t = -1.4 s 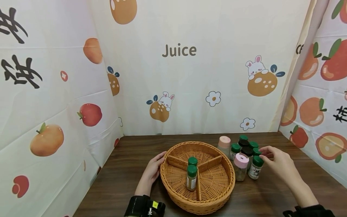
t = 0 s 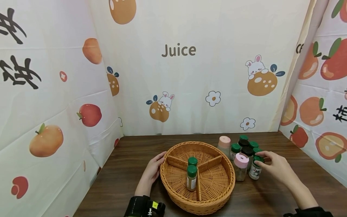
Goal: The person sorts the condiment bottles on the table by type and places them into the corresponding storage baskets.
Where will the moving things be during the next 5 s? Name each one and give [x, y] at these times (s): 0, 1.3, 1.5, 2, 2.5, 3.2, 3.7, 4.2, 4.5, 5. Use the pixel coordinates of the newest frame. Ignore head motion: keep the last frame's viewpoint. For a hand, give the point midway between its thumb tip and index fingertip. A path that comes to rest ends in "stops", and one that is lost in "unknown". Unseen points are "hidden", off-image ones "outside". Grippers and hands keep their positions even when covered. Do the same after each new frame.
green-capped spice bottle with white label: [256, 168] [257, 168] [257, 168] [257, 171] [255, 172] [248, 173] [239, 173] [229, 172] [221, 173] [212, 177]
right hand: [257, 160] [258, 161] [258, 162] [258, 165] [255, 165] [248, 166] [238, 165] [226, 165] [217, 167] [208, 170]

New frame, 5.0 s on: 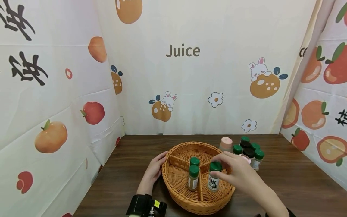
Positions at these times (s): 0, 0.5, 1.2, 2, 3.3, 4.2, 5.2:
green-capped spice bottle with white label: [214, 177] [206, 179] [195, 182] [195, 184] [192, 186] stops
right hand: [211, 170] [203, 172] [192, 176] [191, 182] [200, 182] [216, 183] [230, 191]

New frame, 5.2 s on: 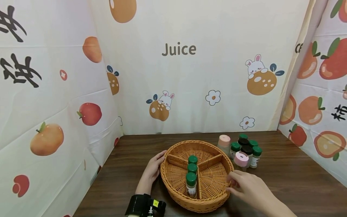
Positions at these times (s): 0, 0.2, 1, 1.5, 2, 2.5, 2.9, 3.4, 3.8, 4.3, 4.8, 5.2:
right hand: [228, 189] [230, 190] [238, 191] [248, 183] [255, 172] [257, 161] [258, 154] [258, 153] [260, 155] [260, 154] [261, 151] [259, 150]

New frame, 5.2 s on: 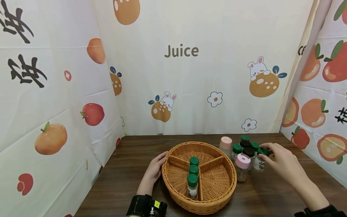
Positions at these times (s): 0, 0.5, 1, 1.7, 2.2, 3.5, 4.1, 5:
green-capped spice bottle with white label: [260, 159] [258, 159] [256, 160] [248, 160] [240, 160] [213, 154] [196, 146] [176, 143]
right hand: [261, 152] [258, 152] [256, 152] [247, 153] [240, 152] [211, 145] [192, 138] [171, 135]

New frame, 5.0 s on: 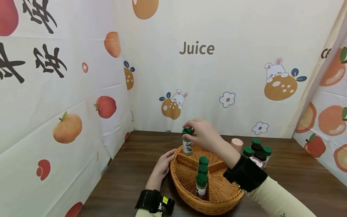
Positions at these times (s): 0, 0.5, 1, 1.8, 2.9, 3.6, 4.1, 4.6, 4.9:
green-capped spice bottle with white label: [188, 142] [181, 144] [186, 152] [192, 165] stops
right hand: [183, 134] [177, 138] [182, 147] [189, 161] [190, 160] [195, 157] [199, 158] [207, 162] [210, 165]

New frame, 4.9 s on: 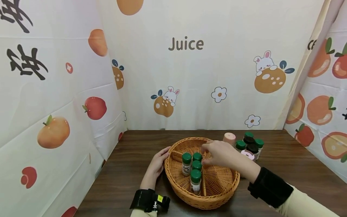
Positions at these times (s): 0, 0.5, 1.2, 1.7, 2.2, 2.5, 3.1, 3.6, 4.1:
right hand: [203, 162] [207, 173] [212, 184] [217, 189] [223, 193] [224, 195] [230, 201] [237, 200] [249, 197]

